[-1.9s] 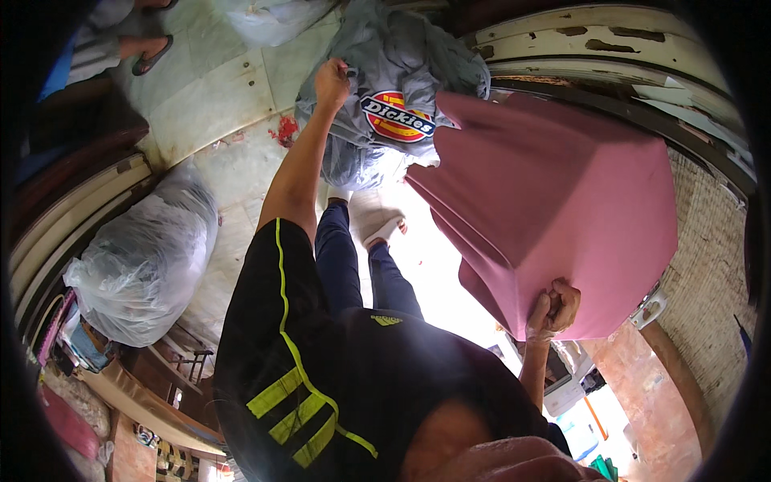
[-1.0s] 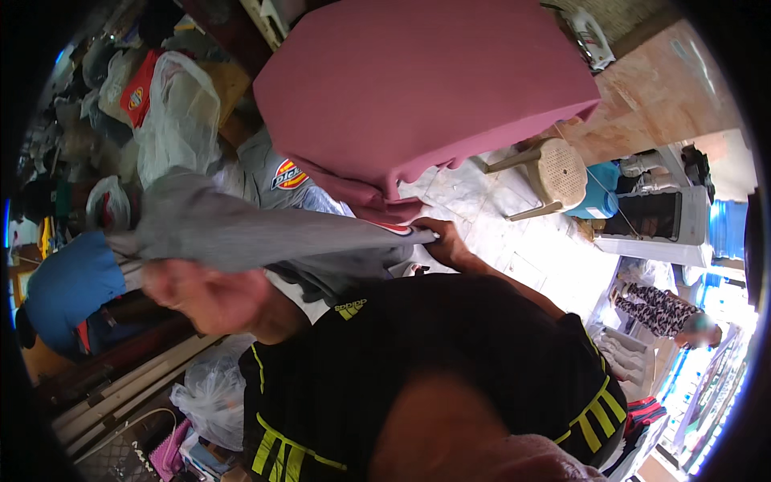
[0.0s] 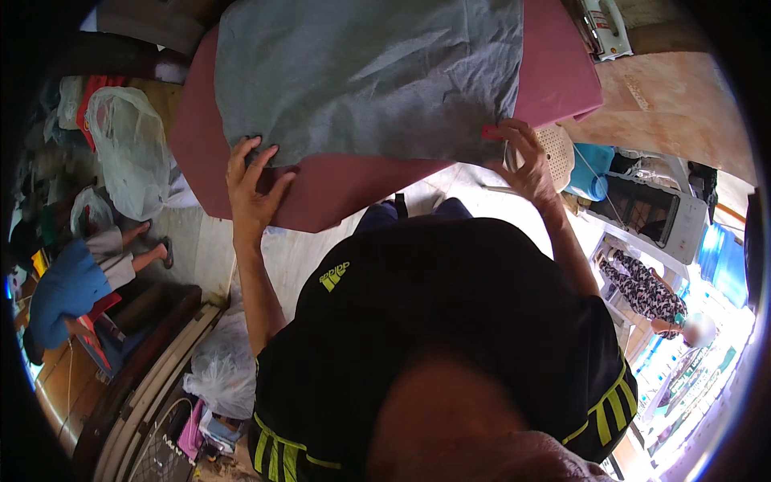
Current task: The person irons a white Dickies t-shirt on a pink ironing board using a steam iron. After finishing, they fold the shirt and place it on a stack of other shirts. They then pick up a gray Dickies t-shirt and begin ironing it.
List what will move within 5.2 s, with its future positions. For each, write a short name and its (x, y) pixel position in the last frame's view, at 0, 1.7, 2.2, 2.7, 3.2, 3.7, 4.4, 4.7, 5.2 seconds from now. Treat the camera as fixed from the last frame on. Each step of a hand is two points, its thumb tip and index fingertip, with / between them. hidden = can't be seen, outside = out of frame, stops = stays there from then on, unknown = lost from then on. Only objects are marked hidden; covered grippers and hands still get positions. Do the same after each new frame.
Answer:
gray Dickies t-shirt: (371, 78) (277, 454) (363, 357) (290, 341) (317, 452) (365, 100) (422, 74) (438, 76) (447, 81)
left hand: (283, 169)/(273, 147) outside (424, 437)/(428, 435) (347, 445)/(340, 450) outside (516, 131)/(509, 106) (578, 112)/(587, 85) (586, 103)/(589, 78) (436, 138)/(419, 144)
right hand: (490, 154)/(494, 131) (97, 233)/(99, 250) (226, 268)/(226, 261) (149, 267)/(148, 272) unknown

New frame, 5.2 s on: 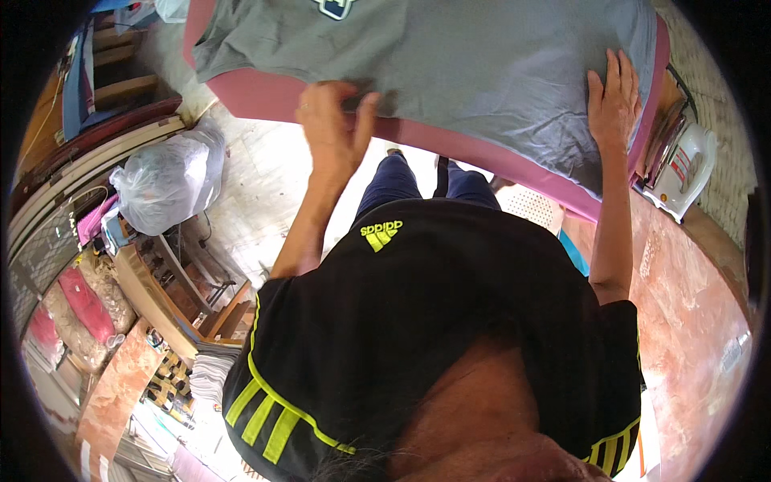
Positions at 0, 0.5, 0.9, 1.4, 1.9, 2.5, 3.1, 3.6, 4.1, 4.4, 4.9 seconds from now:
gray Dickies t-shirt: (446, 60) (455, 19) (438, 3) (436, 0) (438, 19) (432, 28) (444, 14) (456, 37) (467, 32) (449, 33) (449, 33)
white steam iron: (681, 171) (681, 171) (681, 171) (681, 171) (681, 171) (681, 171) (681, 171) (681, 171) (681, 171) (674, 156) (659, 159)
left hand: (381, 101)/(359, 96) (349, 97)/(332, 108) (218, 41)/(200, 50) (211, 31)/(197, 37) outside outside outside (529, 189)/(567, 159) (530, 194)/(565, 171) (535, 197)/(567, 174) (548, 111)/(551, 56)
right hand: (591, 71)/(609, 50) (597, 68)/(613, 47) (599, 69)/(615, 47) (604, 79)/(619, 55) (604, 89)/(621, 62) (605, 95)/(621, 68) (605, 85)/(631, 74) (615, 16)/(633, 8) (588, 177)/(615, 155) (685, 157)/(695, 158) (673, 156)/(676, 154)

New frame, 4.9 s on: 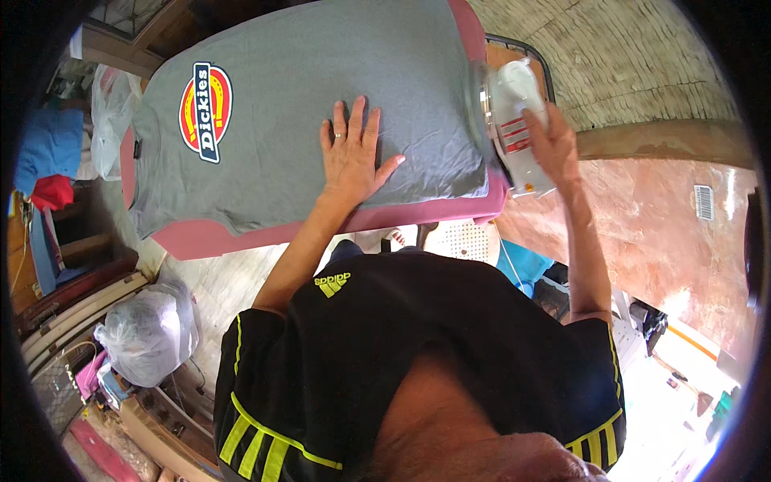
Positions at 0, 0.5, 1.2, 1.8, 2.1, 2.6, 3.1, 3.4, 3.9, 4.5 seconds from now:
gray Dickies t-shirt: (301, 120) (301, 120) (301, 120) (301, 120) (301, 120) (301, 120) (301, 120) (301, 120) (290, 119) (287, 105)
white steam iron: (516, 125) (425, 38) (418, 91) (462, 158) (469, 111) (400, 162) (450, 178) (331, 200) (281, 218) (264, 212)
left hand: (401, 157)/(378, 112) (401, 184)/(372, 130) (299, 187)/(255, 171) (300, 185)/(253, 167) unknown
right hand: (525, 112)/(529, 108) (419, 7)/(431, 2) (403, 67)/(415, 50) (470, 153)/(471, 130) (454, 88)/(464, 70) (405, 162)/(410, 139) (461, 179)/(465, 165) (335, 200)/(346, 177) (279, 216)/(297, 197) (260, 210)/(282, 198)

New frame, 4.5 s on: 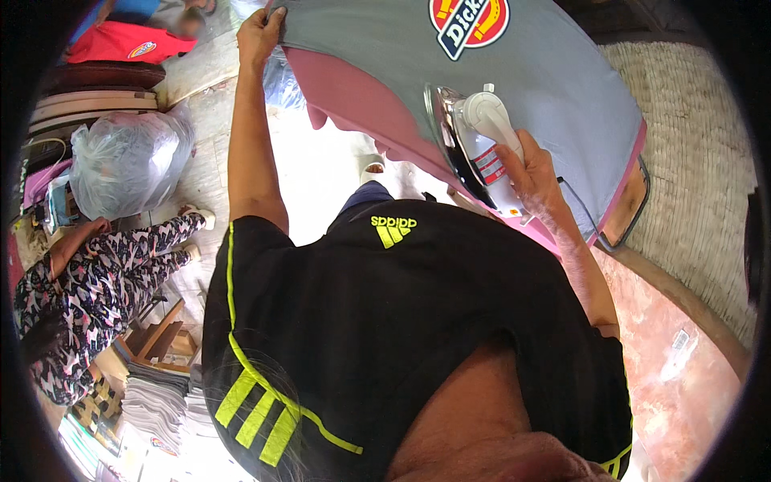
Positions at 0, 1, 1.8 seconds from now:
gray Dickies t-shirt: (494, 66) (493, 60) (470, 64)
white steam iron: (482, 147) (330, 47) (456, 137)
left hand: (286, 9)/(278, 22) (259, 26)/(275, 26) (292, 9)/(281, 20)
right hand: (494, 146)/(499, 149) (318, 34)/(340, 32) (466, 135)/(478, 137)

